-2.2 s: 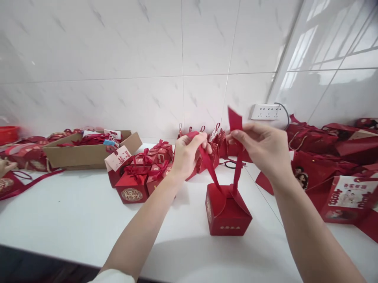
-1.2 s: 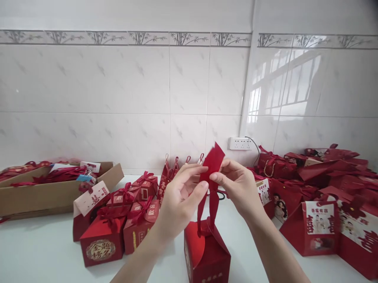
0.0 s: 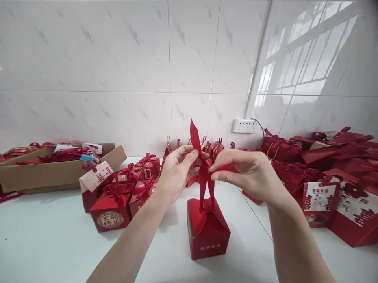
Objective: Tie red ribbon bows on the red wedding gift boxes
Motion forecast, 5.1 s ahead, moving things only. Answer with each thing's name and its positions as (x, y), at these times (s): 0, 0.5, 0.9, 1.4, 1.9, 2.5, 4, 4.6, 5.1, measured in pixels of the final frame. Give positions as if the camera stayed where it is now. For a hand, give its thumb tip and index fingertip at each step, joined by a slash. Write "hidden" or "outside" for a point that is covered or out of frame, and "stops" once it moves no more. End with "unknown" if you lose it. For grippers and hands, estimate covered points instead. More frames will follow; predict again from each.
red satin ribbon: (204, 167) (208, 164) (209, 164) (204, 172) (206, 203) (209, 207) (212, 215) (213, 214) (212, 221)
left hand: (201, 149)/(201, 152) (209, 157)/(210, 160) (210, 159)/(213, 162) (209, 160)/(213, 161) (165, 209)/(166, 211) (189, 220)/(189, 222) (189, 231)/(185, 233) (199, 214)/(187, 222) (197, 221)/(184, 226)
right hand: (211, 176)/(211, 173) (208, 177)/(215, 166) (211, 175)/(210, 171) (211, 170)/(205, 172) (252, 196)/(250, 183) (226, 202)/(225, 204) (236, 214)/(238, 226) (233, 206)/(240, 218) (239, 227)/(247, 235)

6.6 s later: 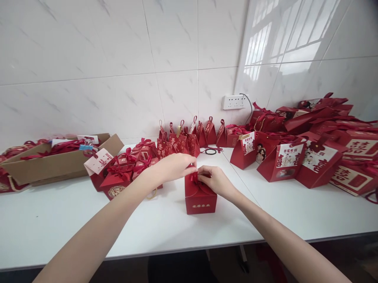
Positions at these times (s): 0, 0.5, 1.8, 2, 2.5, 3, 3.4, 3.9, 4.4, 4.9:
red satin ribbon: (195, 176) (195, 176) (198, 181) (198, 180) (199, 184) (201, 185) stops
left hand: (195, 168)/(191, 173) (193, 172)/(195, 176) (196, 176)/(192, 178) (196, 176)/(192, 180) (189, 184)/(186, 187) (189, 185)/(184, 193) (193, 186)/(186, 196) (191, 188)/(181, 196) (188, 191)/(181, 197) (189, 195)/(184, 190)
right hand: (199, 177)/(195, 179) (198, 176)/(196, 177) (201, 181)/(204, 181) (201, 182)/(201, 185) (212, 181)/(213, 188) (217, 172)/(221, 182) (207, 185)/(216, 192) (212, 180)/(213, 189) (214, 182)/(216, 188) (226, 172)/(221, 183)

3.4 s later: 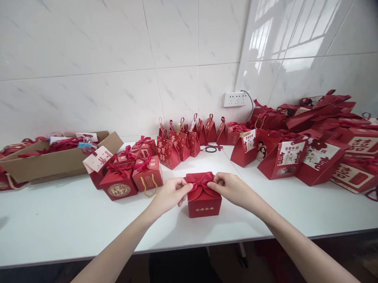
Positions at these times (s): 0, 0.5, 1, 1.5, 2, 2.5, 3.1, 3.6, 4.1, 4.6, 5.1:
red gift box with gold lettering: (204, 198) (203, 197) (203, 197) (203, 196) (192, 192) (192, 194) (187, 190) (184, 174) (204, 154) (197, 158) (196, 160)
red satin ribbon: (201, 183) (202, 182) (202, 183) (202, 182) (192, 182) (190, 181) (187, 180) (184, 175) (203, 157) (198, 162) (197, 164)
left hand: (193, 184)/(186, 194) (191, 186)/(181, 194) (189, 189)/(181, 195) (189, 193)/(184, 188) (177, 167)/(176, 167) (184, 176)/(180, 166) (173, 182)/(167, 195) (192, 198)/(188, 210) (192, 192)/(185, 195) (187, 159)/(185, 166) (188, 160)/(187, 161)
right hand: (207, 183)/(217, 190) (212, 178)/(213, 187) (215, 180)/(216, 186) (227, 170)/(221, 181) (236, 177)/(229, 189) (218, 203)/(211, 201) (195, 201)/(197, 163) (192, 186)/(197, 157) (208, 168)/(219, 145) (206, 172)/(212, 151) (205, 173)/(209, 152)

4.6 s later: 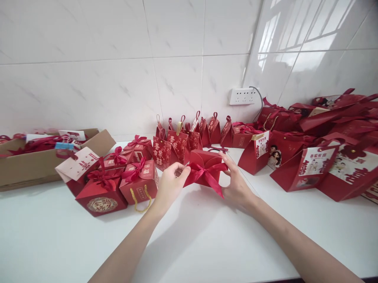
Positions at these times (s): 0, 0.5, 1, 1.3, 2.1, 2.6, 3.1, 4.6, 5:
red gift box with gold lettering: (204, 169) (203, 171) (202, 172) (201, 176) (208, 183) (203, 191) (203, 192) (198, 197) (199, 197)
red satin ribbon: (203, 171) (202, 173) (202, 172) (201, 175) (207, 174) (204, 179) (202, 181) (199, 185) (202, 186)
left hand: (189, 167)/(186, 175) (191, 169)/(190, 170) (193, 169)/(188, 159) (189, 169)/(185, 170) (197, 177)/(191, 181) (193, 172)/(187, 178) (190, 177)/(190, 167) (189, 169)/(188, 170) (194, 176)/(191, 177)
right hand: (212, 182)/(222, 158) (212, 184)/(219, 159) (211, 186)/(218, 159) (210, 190)/(215, 158) (217, 190)/(216, 177) (214, 192)/(208, 195) (210, 196)/(205, 198) (208, 201)/(203, 205) (212, 202)/(205, 206)

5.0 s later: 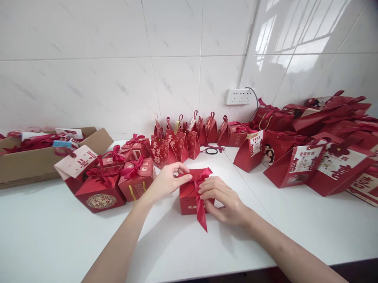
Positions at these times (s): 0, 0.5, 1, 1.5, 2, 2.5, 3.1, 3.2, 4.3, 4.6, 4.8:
red gift box with gold lettering: (196, 193) (194, 193) (196, 193) (196, 192) (196, 191) (196, 189) (199, 186) (199, 185) (199, 175) (199, 174) (201, 170)
red satin ribbon: (198, 182) (194, 184) (198, 185) (198, 184) (195, 181) (196, 177) (199, 174) (199, 173) (199, 175) (200, 173) (201, 169)
left hand: (191, 173)/(188, 174) (197, 179)/(188, 174) (197, 180)/(188, 175) (197, 179)/(183, 174) (183, 166)/(175, 175) (187, 168)/(179, 177) (187, 168)/(181, 177) (185, 165)/(181, 174) (191, 174)/(188, 174) (192, 173)/(192, 174) (192, 174)/(196, 178)
right hand: (207, 197)/(201, 201) (201, 204)/(194, 207) (207, 168)/(211, 179) (210, 175)/(216, 183) (209, 176)/(214, 184) (210, 175)/(216, 183) (214, 169)/(216, 176) (214, 175)/(212, 165) (203, 190)/(210, 160) (203, 191)/(211, 159) (205, 186)/(215, 157)

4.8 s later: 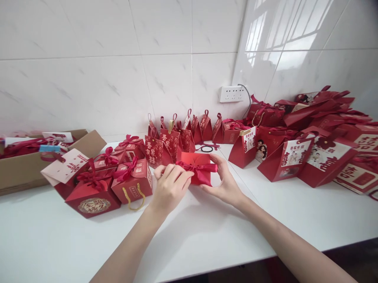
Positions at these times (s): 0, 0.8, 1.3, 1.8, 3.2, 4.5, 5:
red gift box with gold lettering: (196, 169) (206, 158) (198, 166) (195, 170) (197, 175) (193, 172) (191, 175)
red satin ribbon: (196, 168) (206, 157) (197, 166) (195, 170) (195, 175) (194, 171) (192, 171)
left hand: (187, 173)/(191, 177) (191, 183)/(193, 186) (183, 164)/(177, 155) (197, 180)/(185, 162) (182, 168)/(181, 174) (185, 168)/(178, 164) (176, 164)/(176, 169)
right hand: (200, 185)/(209, 155) (208, 174)/(225, 148) (204, 183)/(217, 151) (206, 182)/(207, 154) (207, 167)/(212, 172) (210, 163)/(212, 169) (208, 166)/(211, 175)

